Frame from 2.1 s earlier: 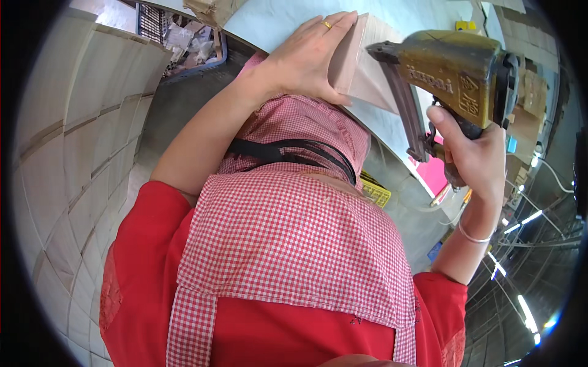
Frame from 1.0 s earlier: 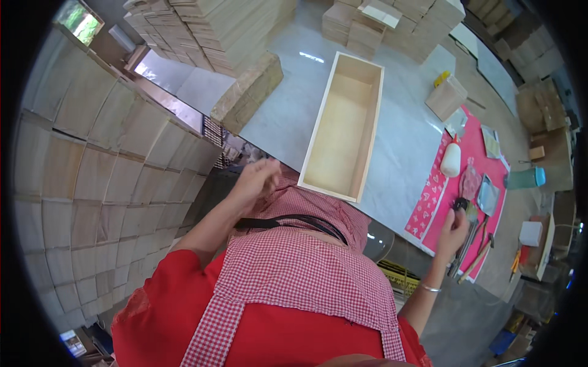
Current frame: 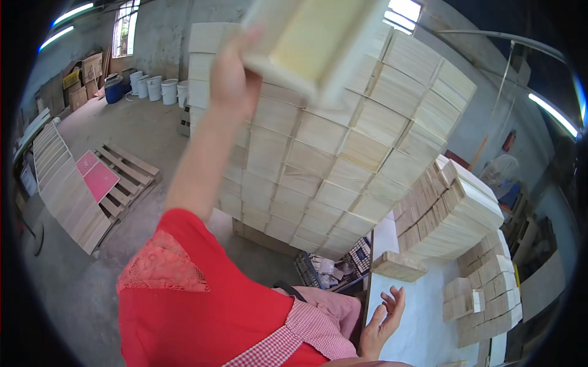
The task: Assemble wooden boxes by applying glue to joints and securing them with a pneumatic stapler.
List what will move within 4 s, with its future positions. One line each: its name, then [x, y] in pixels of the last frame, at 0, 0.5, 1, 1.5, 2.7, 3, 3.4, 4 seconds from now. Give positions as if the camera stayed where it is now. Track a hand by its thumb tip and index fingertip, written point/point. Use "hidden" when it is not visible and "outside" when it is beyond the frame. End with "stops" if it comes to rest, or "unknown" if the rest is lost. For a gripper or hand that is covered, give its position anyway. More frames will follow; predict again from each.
open rectangular wooden box: [312, 41] [309, 15] hidden hidden hidden hidden hidden hidden
long wooden side plank: hidden hidden hidden hidden [484, 198] [495, 206] [443, 289] [401, 291]
left hand: [254, 32]/[266, 24] outside outside [352, 152]/[361, 155] [475, 209]/[472, 186] [475, 205]/[484, 182] [423, 280]/[446, 261] [383, 283]/[401, 279]
right hand: [383, 306]/[404, 288] [372, 305]/[388, 292] [365, 305]/[381, 294] [419, 358]/[431, 365] outside outside outside outside

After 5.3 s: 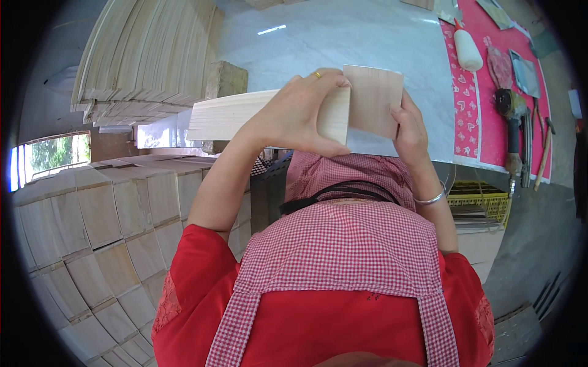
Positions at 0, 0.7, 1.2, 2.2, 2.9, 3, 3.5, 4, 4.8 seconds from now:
long wooden side plank: [271, 116] [267, 131] [276, 117] [279, 116] stops
small square wooden end piece: [373, 101] [362, 91] [359, 117] stops
left hand: [338, 145]/[343, 79] [334, 167]/[339, 102] [346, 143]/[353, 82] [346, 141]/[352, 81] [345, 144]/[347, 82] stops
right hand: [382, 110]/[377, 84] [345, 118]/[375, 73] [357, 142]/[358, 85] [356, 144]/[356, 87] [356, 145]/[355, 86] [355, 145]/[359, 84] [356, 162]/[363, 98] [364, 183]/[368, 135] [355, 174]/[366, 113]

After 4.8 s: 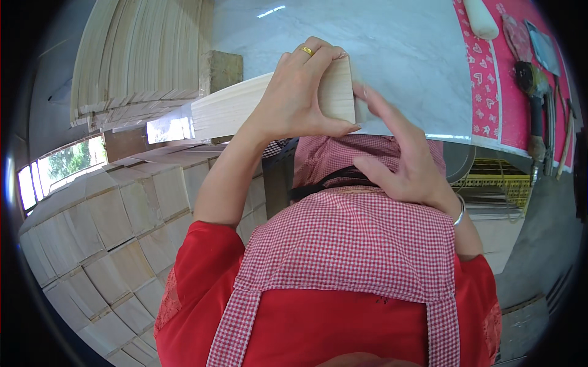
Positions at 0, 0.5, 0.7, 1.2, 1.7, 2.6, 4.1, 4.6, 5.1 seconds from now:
pneumatic stapler: [533, 85] [534, 88] [532, 85] [508, 76] [440, 101] [426, 37] [539, 101] stops
long wooden side plank: [272, 103] [266, 103] [265, 103] [275, 84] [278, 83] [278, 84] [274, 28] [319, 90] [319, 92]
small square wooden end piece: [358, 94] [359, 94] [359, 93] [375, 97] [375, 98] [374, 81] hidden hidden hidden
left hand: [345, 123]/[340, 56] [347, 122]/[342, 58] [350, 118]/[343, 56] [362, 117]/[353, 50] [365, 111]/[352, 48] [370, 115]/[341, 56] [215, 5]/[235, 1] [287, 110]/[293, 102] [329, 150]/[334, 133]
right hand: [355, 162]/[363, 91] [533, 111]/[545, 109] [528, 111]/[546, 104] [510, 116]/[519, 111] [454, 145]/[455, 91] [452, 92]/[450, 48] [533, 131]/[548, 115] outside outside

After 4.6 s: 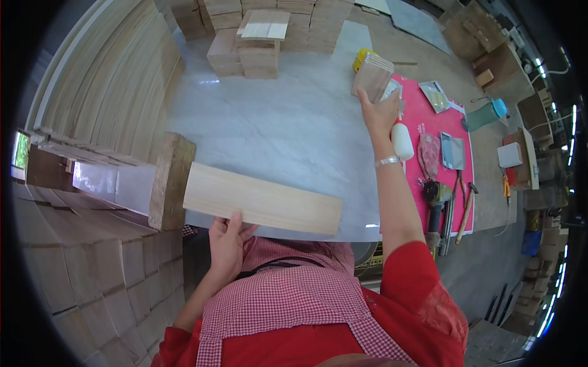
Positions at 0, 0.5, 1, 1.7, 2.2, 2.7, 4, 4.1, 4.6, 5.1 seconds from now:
small square wooden end piece: [370, 80] [377, 124] [370, 207] [334, 196] [339, 199] [333, 197] [345, 203] stops
left hand: [235, 212]/[237, 204] [269, 250]/[271, 236] [327, 227]/[339, 186] [330, 226]/[342, 176] [331, 225]/[342, 175] unknown
right hand: [361, 93]/[398, 89] [362, 126]/[391, 120] [362, 215]/[370, 204] [321, 210]/[345, 182] [322, 211]/[343, 183] [322, 211]/[343, 183] [324, 260]/[348, 220] [323, 260]/[347, 221] [329, 228]/[347, 214] [336, 227]/[349, 217]

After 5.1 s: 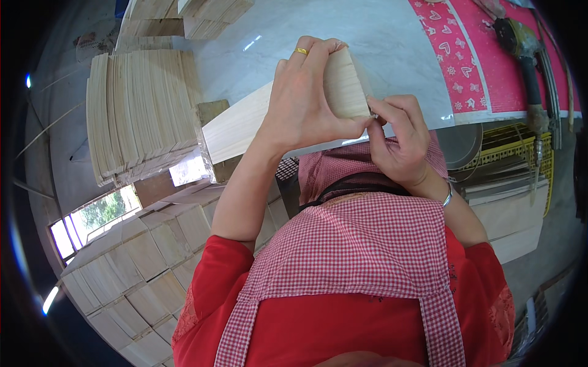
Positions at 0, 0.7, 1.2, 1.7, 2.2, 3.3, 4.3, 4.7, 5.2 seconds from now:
pneumatic stapler: [519, 45] [519, 45] [519, 45] [519, 45] [519, 45] [496, 67] [452, 55] outside outside
small square wooden end piece: [364, 81] [364, 82] [367, 80] [367, 85] [368, 83] [375, 65] [370, 64] [374, 68] [375, 69]
left hand: [356, 114]/[341, 49] [360, 114]/[341, 50] [362, 113]/[341, 51] [359, 117]/[338, 48] [360, 116]/[340, 50] [374, 98]/[346, 37] [376, 103]/[341, 40] [376, 108]/[337, 56] [378, 112]/[337, 55]
right hand: [373, 118]/[372, 98] [371, 141]/[385, 109] [372, 144]/[383, 107] [346, 117]/[362, 48] [405, 163]/[404, 108] [507, 116]/[512, 74] [466, 114]/[461, 53] [429, 46]/[427, 4] [419, 36]/outside

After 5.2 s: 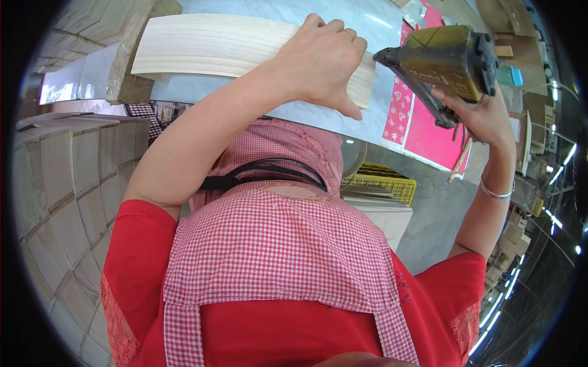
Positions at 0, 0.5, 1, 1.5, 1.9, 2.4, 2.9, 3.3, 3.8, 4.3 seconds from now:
pneumatic stapler: [443, 69] [464, 114] [437, 119] stops
long wooden side plank: [254, 49] [257, 70] [267, 71] [262, 72] [261, 69] [265, 72] [272, 72] [280, 70] [258, 75] [272, 69]
small square wooden end piece: [154, 77] [159, 70] [163, 62] [171, 60] [186, 57] [170, 58] [193, 50] [214, 41] [212, 47] [222, 46]
small square wooden end piece: [372, 81] [369, 77] [367, 74] [347, 71] [339, 70] [349, 80] [380, 88] hidden hidden hidden
white glue bottle with red nozzle: [420, 54] [420, 54] [420, 54] [420, 54] [420, 54] [420, 54] [473, 71] [310, 56] [244, 65] [251, 41]
left hand: [349, 109]/[350, 51] [302, 58]/[294, 35] [301, 106]/[302, 88] [326, 109]/[335, 70] [321, 104]/[332, 70] [330, 104]/[342, 72] [326, 104]/[326, 61] [328, 100]/[324, 60] [332, 97]/[328, 59] [338, 97]/[331, 53]
right hand: [434, 92]/[443, 69] [452, 137]/[459, 124] [430, 135]/[446, 127] [367, 90]/[373, 71] [355, 89]/[361, 62] [414, 64]/[433, 64] [474, 80]/[466, 77] [315, 66]/[352, 25] [238, 89]/[274, 19] [246, 58]/outside

